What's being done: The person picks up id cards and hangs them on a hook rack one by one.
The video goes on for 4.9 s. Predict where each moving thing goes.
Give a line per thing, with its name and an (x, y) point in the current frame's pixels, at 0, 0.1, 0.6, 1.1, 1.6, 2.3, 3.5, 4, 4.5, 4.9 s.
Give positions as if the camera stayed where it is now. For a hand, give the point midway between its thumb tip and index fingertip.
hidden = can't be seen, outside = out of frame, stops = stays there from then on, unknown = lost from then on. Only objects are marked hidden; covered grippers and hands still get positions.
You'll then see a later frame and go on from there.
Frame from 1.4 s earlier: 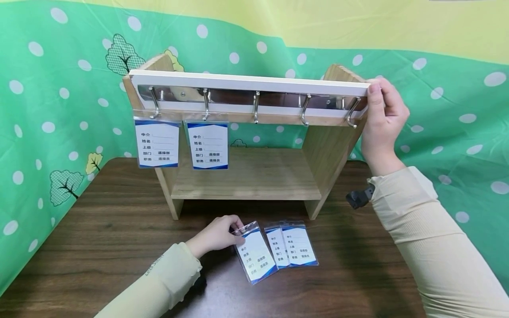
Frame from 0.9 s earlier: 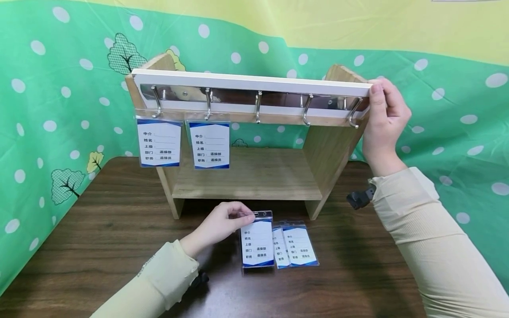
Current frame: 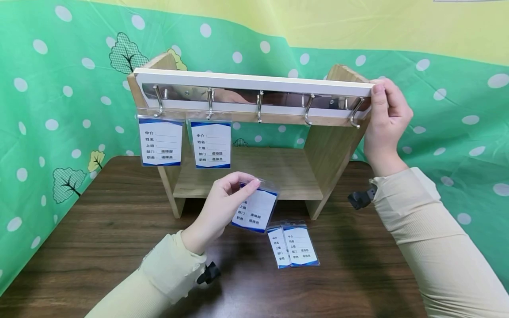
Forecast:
blue and white ID card in clear sleeve: (255, 207) (254, 201) (252, 185) (254, 169) (254, 154) (258, 149) stops
left hand: (266, 183) (265, 179) (261, 161) (262, 143) (262, 126) (267, 117) (267, 118) (266, 115) (261, 112) (256, 118)

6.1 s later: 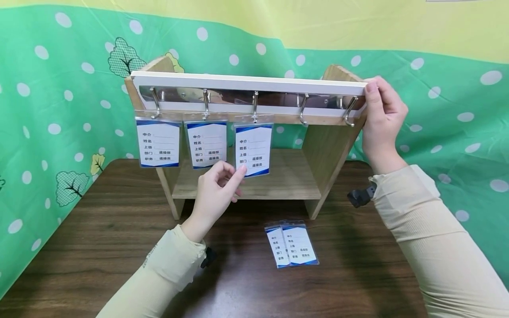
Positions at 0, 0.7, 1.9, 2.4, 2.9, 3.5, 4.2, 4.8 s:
left hand: (249, 174) (262, 179) (279, 184) (287, 184) (290, 183) (289, 182) (292, 191) (298, 203)

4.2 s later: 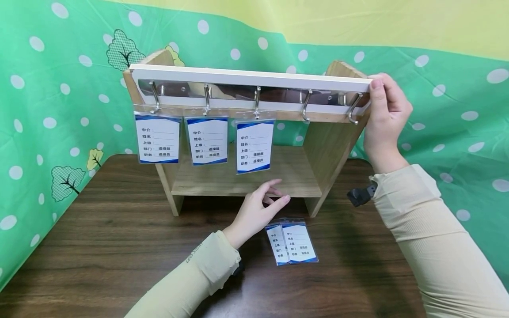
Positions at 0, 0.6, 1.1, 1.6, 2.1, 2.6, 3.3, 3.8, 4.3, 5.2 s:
left hand: (293, 189) (299, 202) (299, 211) (300, 222) (301, 231) (300, 237) (298, 243) (299, 238) (295, 235) (305, 233)

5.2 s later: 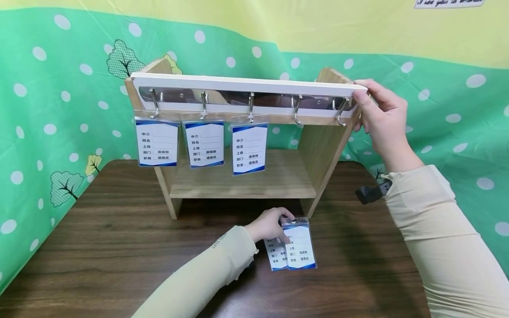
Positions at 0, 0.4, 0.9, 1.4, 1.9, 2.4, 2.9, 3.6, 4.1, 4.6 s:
blue and white ID card in clear sleeve: (298, 245) (306, 231) (310, 209) (308, 195) (301, 188) (302, 178) (301, 161) (298, 152) stops
left hand: (300, 232) (311, 220) (315, 197) (310, 183) (310, 164) (305, 147) (305, 133) (303, 121) stops

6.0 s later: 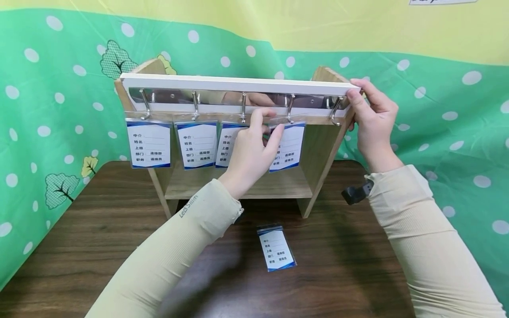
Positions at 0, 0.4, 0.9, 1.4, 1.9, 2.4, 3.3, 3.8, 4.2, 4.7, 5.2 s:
blue and white ID card in clear sleeve: (276, 248) (276, 248) (276, 248) (276, 248) (276, 248) (276, 248) (276, 248) (276, 248) (277, 249) (278, 259) (278, 262)
left hand: (286, 119) (280, 130) (273, 146) (275, 170) (283, 195) (286, 213) (282, 224) (277, 228) (279, 237) (278, 245) (278, 251)

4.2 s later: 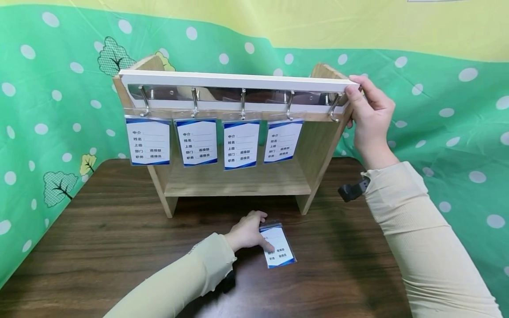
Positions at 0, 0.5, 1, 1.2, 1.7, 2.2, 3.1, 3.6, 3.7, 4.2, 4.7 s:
blue and white ID card in clear sleeve: (277, 245) (278, 255) (278, 258) (278, 258) (277, 257) (290, 243) (313, 204) (317, 190) (318, 189) (319, 182) (315, 172)
left hand: (278, 233) (277, 242) (277, 247) (277, 248) (287, 238) (303, 227) (323, 185) (326, 169) (328, 167) (328, 159) (324, 147)

